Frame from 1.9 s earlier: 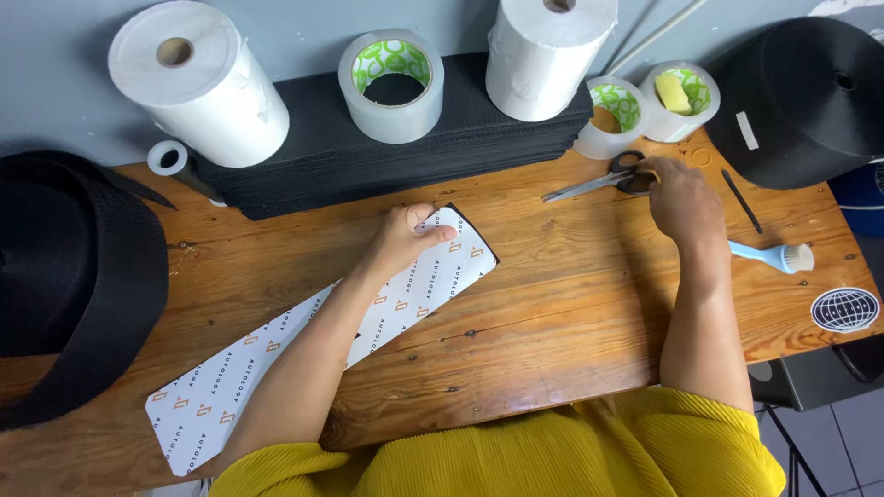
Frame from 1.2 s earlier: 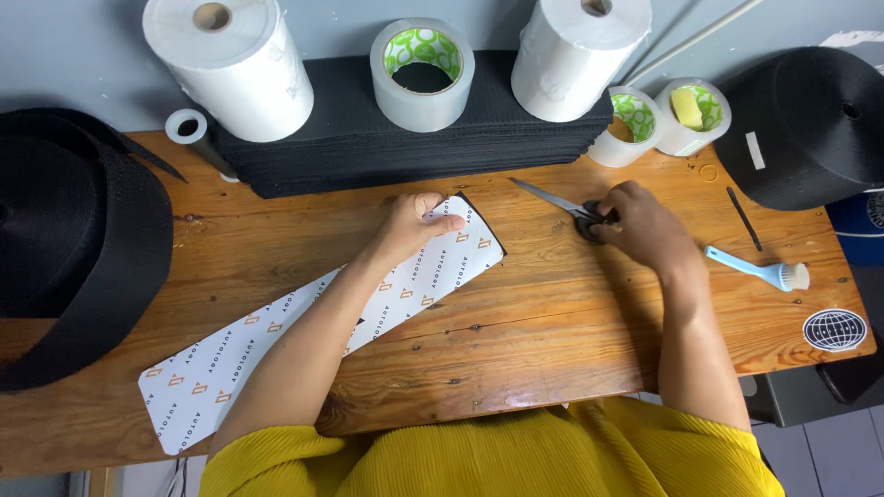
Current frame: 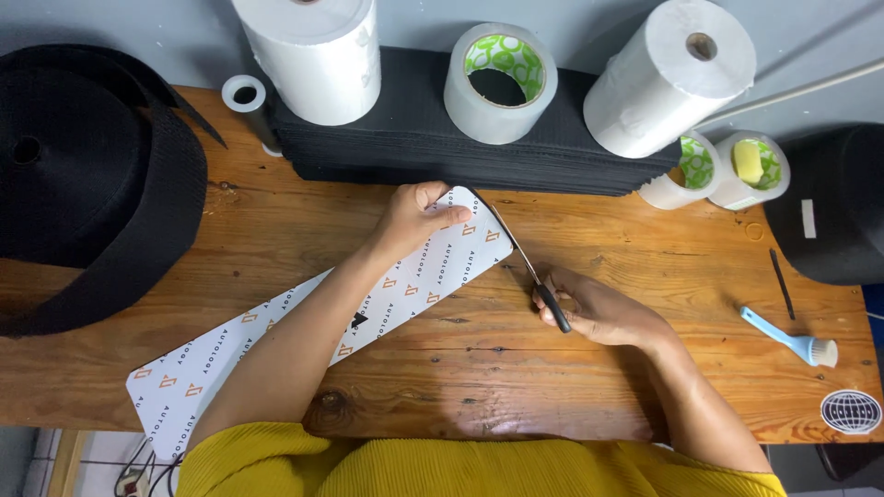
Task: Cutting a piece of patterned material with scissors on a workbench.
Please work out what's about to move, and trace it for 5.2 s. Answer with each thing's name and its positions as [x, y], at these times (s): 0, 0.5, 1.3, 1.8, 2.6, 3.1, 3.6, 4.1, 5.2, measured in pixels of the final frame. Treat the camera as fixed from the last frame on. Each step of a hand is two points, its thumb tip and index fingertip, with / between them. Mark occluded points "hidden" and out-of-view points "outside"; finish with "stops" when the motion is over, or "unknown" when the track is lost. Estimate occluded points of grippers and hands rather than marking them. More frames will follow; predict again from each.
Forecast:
black-handled scissors: [535, 276] [528, 264] stops
left hand: [474, 216]/[462, 217] [458, 205]/[444, 209] stops
right hand: [533, 313]/[540, 306] [530, 298]/[537, 295] [526, 296]/[530, 298] [526, 295]/[529, 298] [525, 293]/[530, 295] [525, 293]/[530, 295] [522, 296]/[530, 295] [524, 293]/[526, 293] [524, 294]/[538, 295]

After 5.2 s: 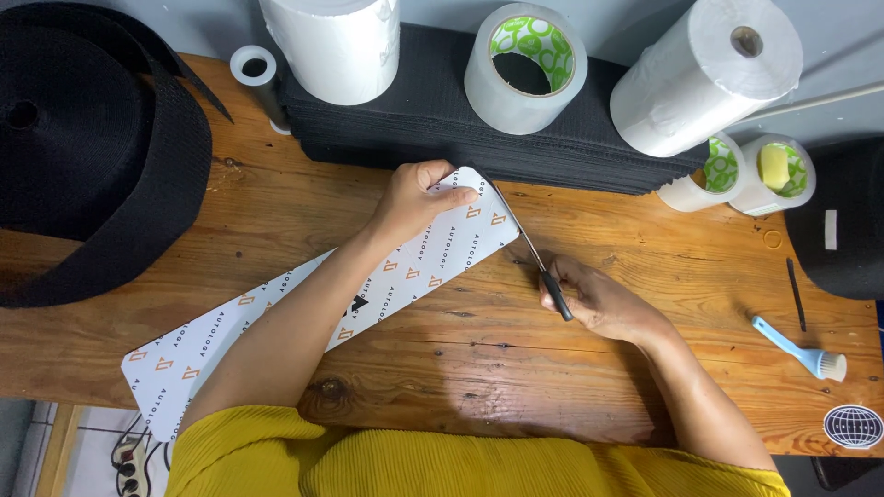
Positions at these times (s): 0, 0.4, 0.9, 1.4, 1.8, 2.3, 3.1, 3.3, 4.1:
left hand: [472, 196]/[460, 196] [474, 197]/[462, 195] [475, 199]/[465, 196] [476, 199]/[465, 198] [476, 201]/[466, 199] [478, 201]/[468, 200] [479, 204]/[466, 201] [481, 205]/[468, 201] [481, 211]/[467, 207]

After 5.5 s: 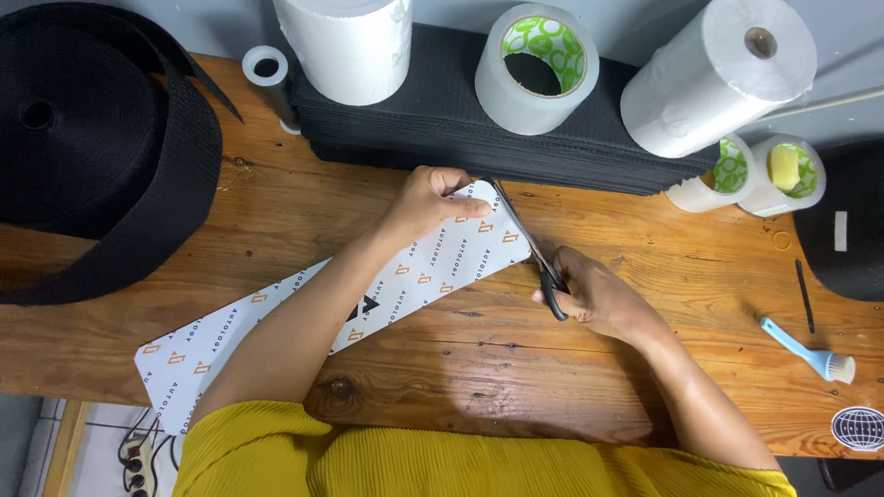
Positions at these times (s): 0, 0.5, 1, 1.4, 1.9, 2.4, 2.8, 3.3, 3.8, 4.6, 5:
black-handled scissors: [537, 254] [535, 249] [535, 247] [535, 246] [532, 244] [530, 243] [529, 241] [526, 239] stops
right hand: [535, 299]/[554, 287] [532, 289]/[549, 277] [532, 290]/[552, 278] [534, 292]/[556, 279] [524, 288]/[550, 274] [524, 290]/[550, 278] [530, 289]/[553, 277] [522, 285]/[548, 274] [521, 284]/[547, 274] [525, 276]/[540, 272] [528, 281]/[543, 275]

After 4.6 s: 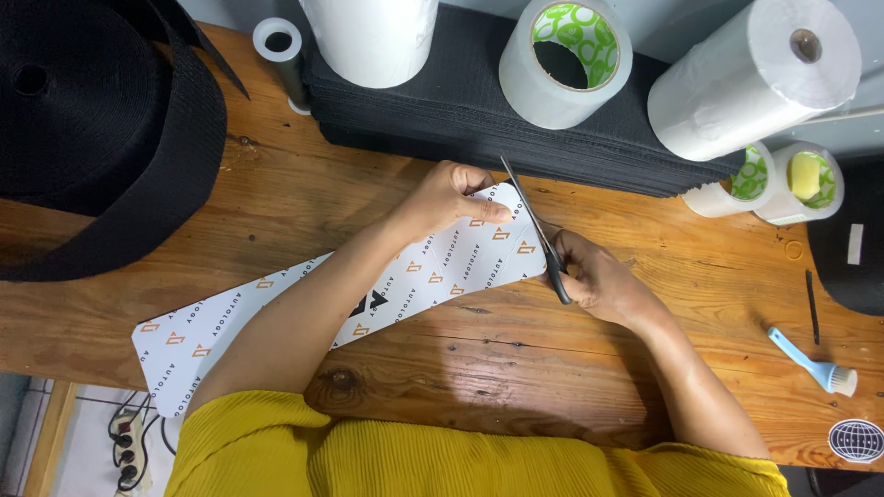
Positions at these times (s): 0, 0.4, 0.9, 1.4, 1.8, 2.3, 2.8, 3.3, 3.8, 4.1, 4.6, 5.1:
black-handled scissors: [543, 236] [540, 234] [539, 231] [539, 231] [540, 231] [541, 230] [539, 231] [539, 230] [609, 201] [561, 214] [547, 214] [539, 215]
white patterned sheet with black backing: [341, 298] [342, 298] [342, 298] [343, 298] [342, 300] [343, 299] [344, 302] [345, 301] [351, 302] [355, 303] [358, 303] [356, 310]
left hand: [510, 220]/[495, 211] [511, 221]/[495, 212] [509, 222]/[494, 213] [510, 224]/[493, 216] [510, 226]/[494, 217] [513, 227]/[495, 218] [512, 230]/[497, 221] [516, 231]/[501, 220] [521, 233]/[507, 223] [526, 234]/[510, 226] [540, 244]/[522, 238] [530, 231]/[524, 221]
right hand: [541, 275]/[556, 271] [543, 280]/[558, 275] [542, 278]/[557, 268] [533, 270]/[551, 264] [539, 276]/[558, 268] [538, 271]/[553, 261] [538, 273]/[556, 269] [543, 270]/[558, 265] [585, 240]/[590, 236] [543, 260]/[567, 231] [536, 242]/[566, 228] [528, 252]/[557, 234]

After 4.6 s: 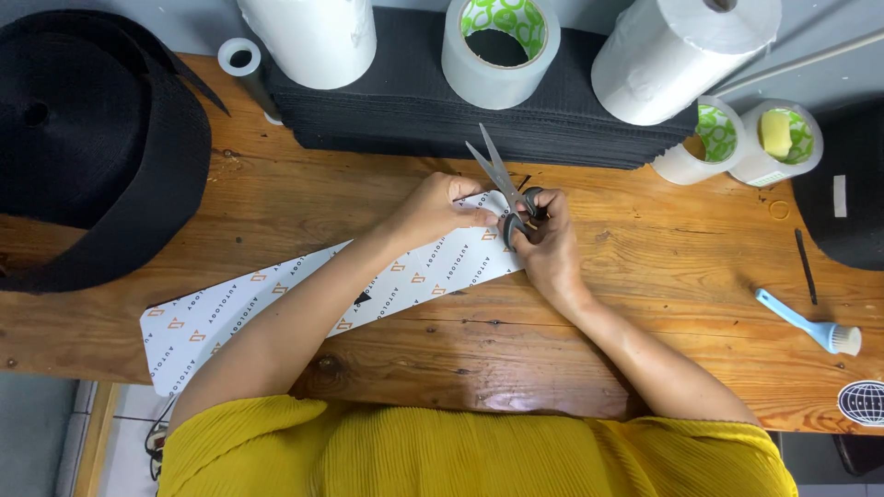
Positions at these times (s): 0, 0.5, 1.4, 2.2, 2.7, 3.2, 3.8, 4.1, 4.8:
black-handled scissors: [510, 195] [501, 196] [520, 227] stops
left hand: [499, 222]/[484, 219] [487, 210]/[485, 202] [469, 211]/[473, 203] [475, 210]/[472, 203] [473, 214]/[476, 208] stops
right hand: [502, 223]/[530, 206] [495, 232]/[520, 212] [521, 269]/[546, 250] [518, 268]/[533, 252] [521, 270]/[538, 255] stops

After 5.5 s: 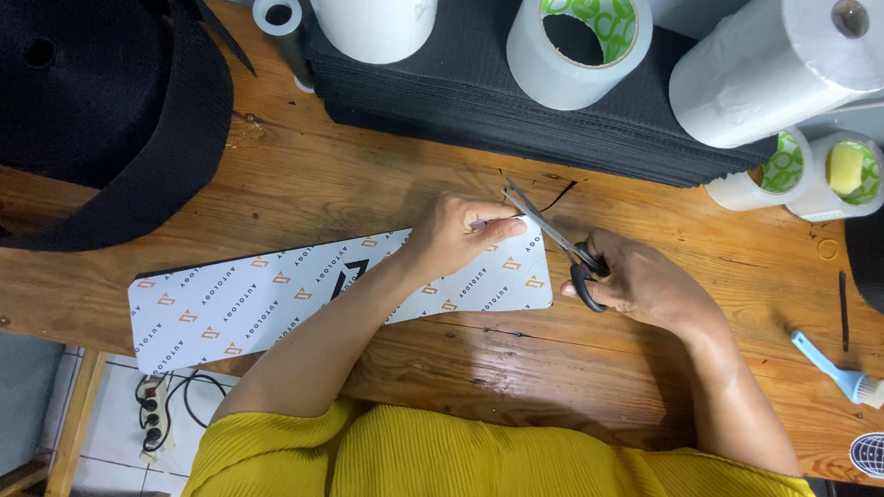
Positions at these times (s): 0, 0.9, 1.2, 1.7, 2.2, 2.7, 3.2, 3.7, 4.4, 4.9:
black-handled scissors: [564, 244] [561, 245] [561, 244] [567, 246] [572, 248] [602, 221] [589, 241] [574, 263] [567, 259] [566, 260]
white patterned sheet with black backing: [343, 284] [340, 285] [340, 286] [339, 286] [333, 286] [332, 278] [331, 272] stops
left hand: [515, 226]/[518, 219] [512, 223]/[514, 216] [515, 224]/[515, 215] [519, 230]/[522, 222] [523, 235]/[511, 242] [523, 240]/[513, 242] [520, 240]/[526, 230] [524, 248]/[521, 235] [526, 250]/[521, 242] [526, 249]/[519, 245]
right hand: [568, 291]/[581, 270] [555, 290]/[576, 275] [557, 287]/[578, 275] [571, 289]/[603, 285] [585, 293]/[612, 294] [604, 256]/[620, 265] [584, 276]/[596, 264] [591, 311]/[617, 288] [584, 302]/[610, 284] [587, 300]/[607, 282]

